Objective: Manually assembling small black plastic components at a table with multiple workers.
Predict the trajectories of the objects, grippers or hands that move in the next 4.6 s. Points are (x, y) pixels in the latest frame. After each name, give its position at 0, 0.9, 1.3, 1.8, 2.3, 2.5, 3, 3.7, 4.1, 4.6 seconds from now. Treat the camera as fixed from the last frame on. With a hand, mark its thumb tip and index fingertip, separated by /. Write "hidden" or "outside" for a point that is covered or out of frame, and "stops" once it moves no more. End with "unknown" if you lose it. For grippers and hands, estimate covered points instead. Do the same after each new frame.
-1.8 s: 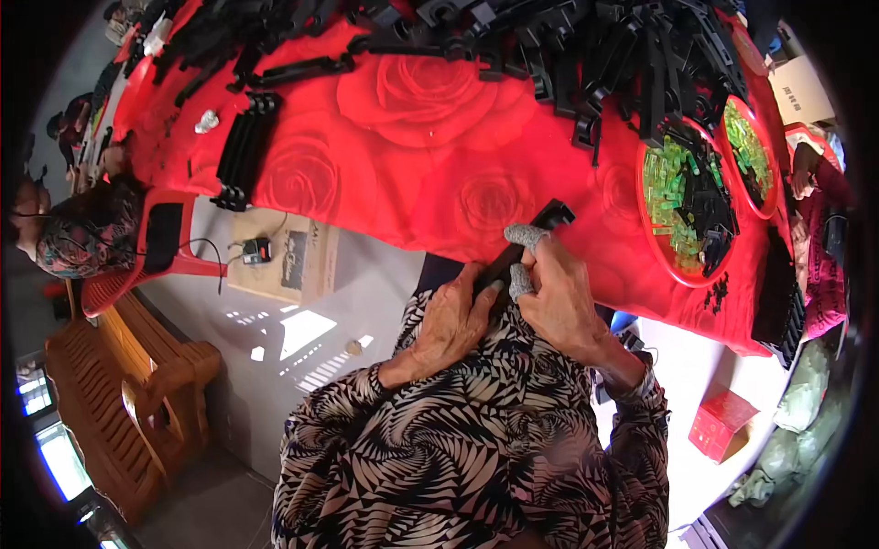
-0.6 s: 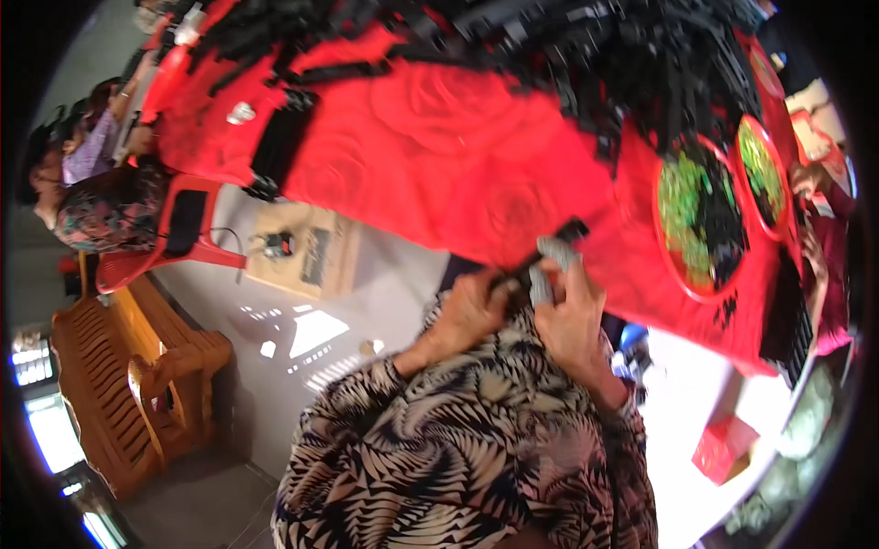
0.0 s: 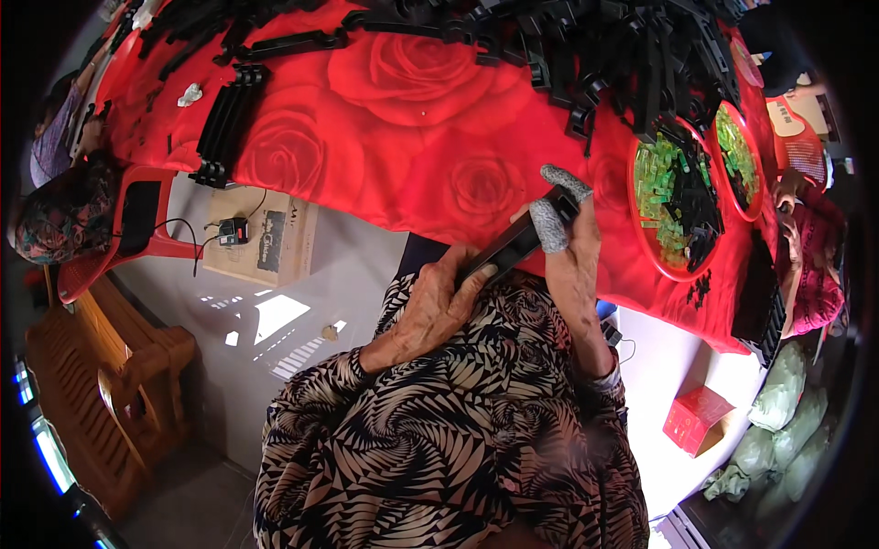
long black plastic bracket with hooked ends: (519, 239) (533, 188) (533, 200) (509, 258) (501, 269) (494, 287) (485, 301) (478, 296) stops
left hand: (486, 269)/(478, 272) (507, 222)/(499, 209) (506, 229)/(493, 209) (484, 271)/(475, 250) (478, 283)/(471, 261) (473, 301)/(469, 281) (468, 315)/(466, 293) (467, 311)/(460, 295) (466, 310)/(459, 293) (459, 314)/(458, 297)
right hand: (536, 206)/(549, 172) (540, 199)/(542, 182) (539, 204)/(586, 158) (543, 270)/(542, 250) (534, 281)/(531, 265) (526, 297)/(525, 282) (518, 313)/(517, 298) (513, 306)/(515, 293) (514, 308)/(517, 292) (504, 313)/(510, 298)

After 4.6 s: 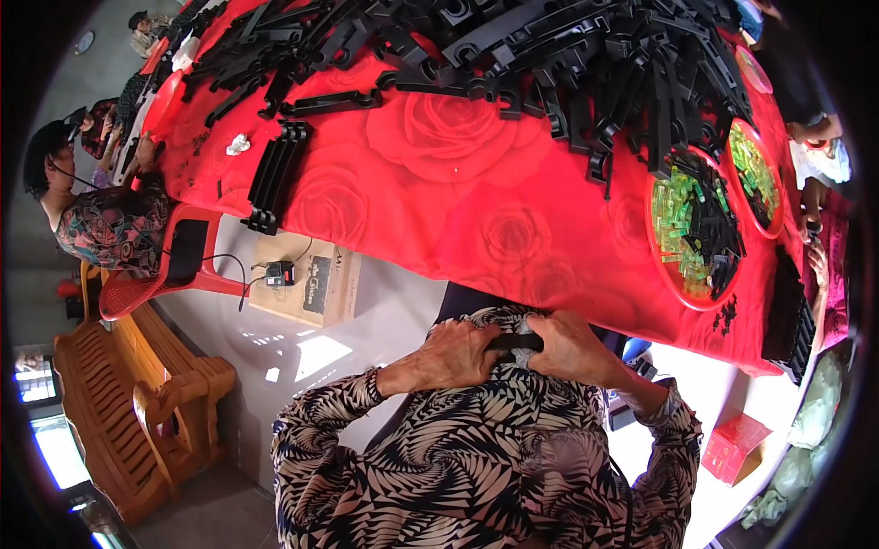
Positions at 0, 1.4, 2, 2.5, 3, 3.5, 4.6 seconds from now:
long black plastic bracket with hooked ends: (511, 342) (511, 338) (515, 338) (517, 338) (520, 343) (536, 320) (500, 227)
left hand: (494, 354)/(493, 339) (501, 352)/(492, 339) (500, 350)/(494, 336) (505, 350)/(497, 336) (503, 356)/(498, 341) (524, 335)/(518, 311) (477, 216)/(526, 228)
right hand: (535, 352)/(541, 339) (541, 346)/(542, 332) (540, 349)/(545, 336) (544, 349)/(546, 333) (539, 354)/(545, 339) (556, 324)/(541, 289) (561, 272)/(571, 241)

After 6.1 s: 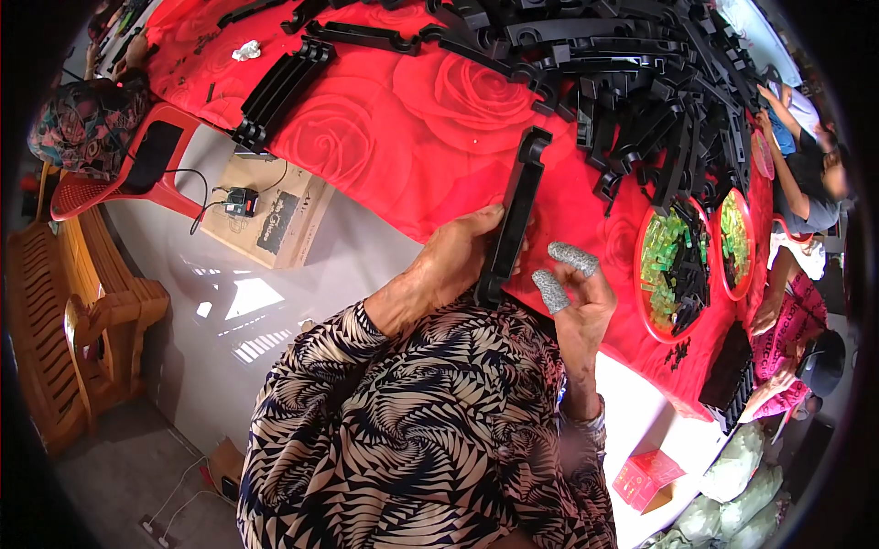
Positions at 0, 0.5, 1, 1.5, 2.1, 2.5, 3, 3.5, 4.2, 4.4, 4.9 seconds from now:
long black plastic bracket with hooked ends: (515, 215) (520, 228) (540, 241) (543, 251) (541, 247) (542, 249) (540, 249) (529, 249) (534, 250) (541, 252) (557, 308)
left hand: (499, 202)/(531, 218) (501, 220)/(522, 239) (519, 249)/(521, 249) (521, 256)/(520, 250) (523, 255)/(520, 245) (527, 258)/(516, 254) (534, 259)/(518, 254) (519, 234)/(526, 250) (534, 244)/(528, 256) (536, 262)/(530, 260) (542, 328)/(540, 303)
right hand: (537, 279)/(554, 251) (529, 283)/(563, 243) (523, 288)/(561, 239) (529, 293)/(564, 248) (529, 290)/(559, 251) (531, 289)/(559, 249) (528, 276)/(566, 242) (556, 295)/(582, 268) (563, 290)/(565, 271) (549, 300)/(559, 272) (619, 279)/(609, 250)

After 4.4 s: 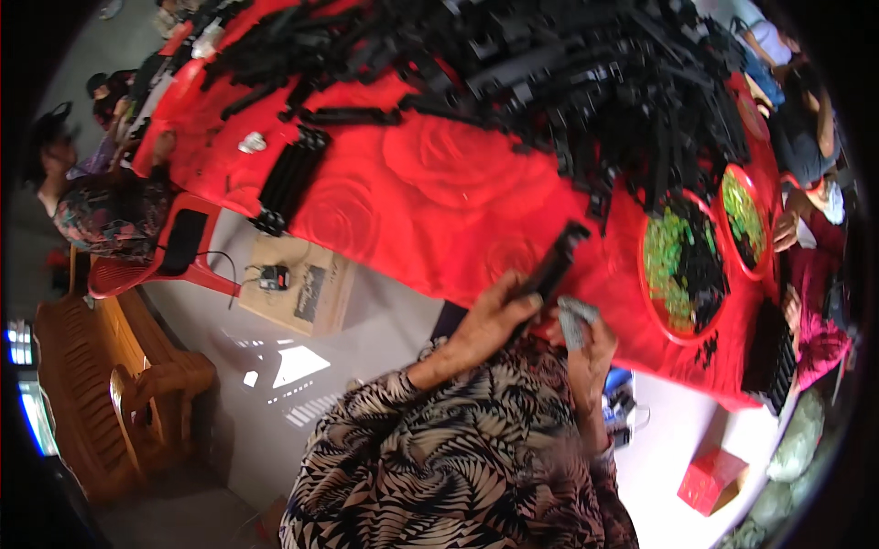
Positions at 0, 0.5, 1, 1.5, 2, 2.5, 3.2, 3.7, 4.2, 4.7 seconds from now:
long black plastic bracket with hooked ends: (541, 285) (567, 333) (568, 336) (573, 341) (571, 345) (565, 348) (560, 348) (560, 347) (560, 342) (575, 313)
left hand: (537, 296)/(534, 295) (554, 356)/(551, 332) (553, 352)/(542, 334) (552, 360)/(543, 345) (554, 359)/(544, 344) (555, 354)/(540, 349) (555, 353)/(540, 352) (538, 356)/(537, 347) (541, 349)/(538, 344) (520, 330)/(524, 304)
right hand: (561, 327)/(566, 299) (620, 293)/(608, 268) (643, 290)/(615, 290) (647, 297)/(623, 299) (621, 299)/(620, 288) (615, 301)/(616, 290) (614, 297)/(615, 289) (618, 293)/(617, 282) (616, 283)/(614, 270) (653, 278)/(650, 254)

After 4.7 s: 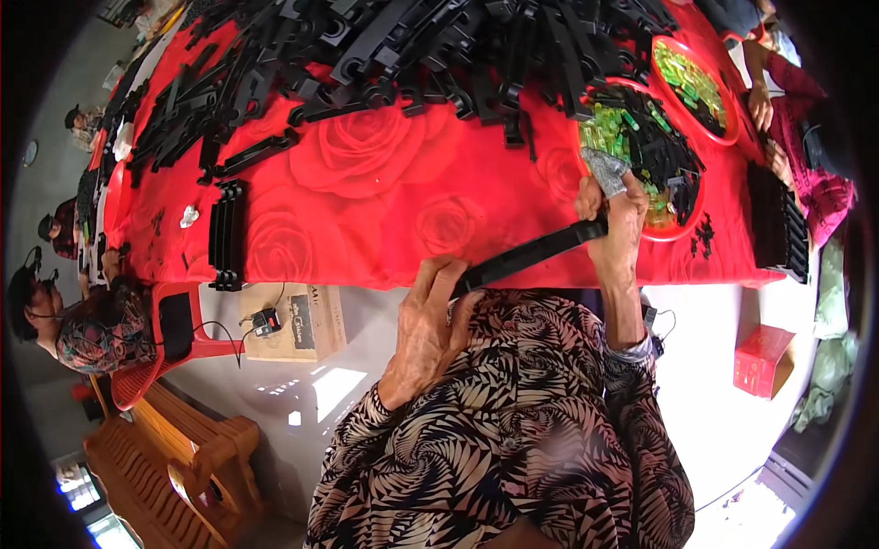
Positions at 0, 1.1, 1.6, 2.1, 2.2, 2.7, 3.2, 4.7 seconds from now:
long black plastic bracket with hooked ends: (530, 253) (532, 260) (472, 214) (248, 232) stops
left hand: (475, 292)/(466, 266) (474, 294)/(464, 266) (424, 271)/(400, 251) (256, 283)/(245, 285) (257, 280)/(247, 282) (256, 281)/(239, 285) (254, 285)/(244, 296) (420, 207)/(412, 205)
right hand: (605, 184)/(591, 160) (644, 192)/(624, 178) (627, 180)/(620, 154) (586, 226)/(582, 207) (583, 227)/(579, 208) (575, 226)/(571, 211) (576, 225)/(570, 207) (552, 239)/(550, 223)

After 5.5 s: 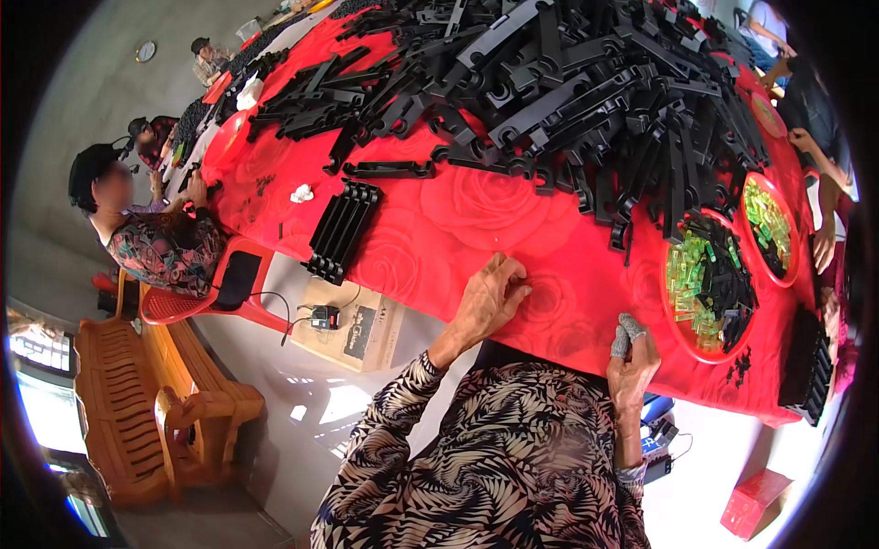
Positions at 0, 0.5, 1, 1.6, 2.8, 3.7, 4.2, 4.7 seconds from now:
long black plastic bracket with hooked ends: (481, 163) (481, 163) (480, 163) (479, 164) (476, 172) (462, 165) (465, 167) (499, 194)
left hand: (526, 289)/(521, 276) (503, 168)/(459, 127) (506, 159)/(478, 125) (489, 164)/(469, 132) (529, 185)/(477, 144) (514, 199)/(500, 163) (503, 210)/(498, 174) (530, 247)/(533, 210)

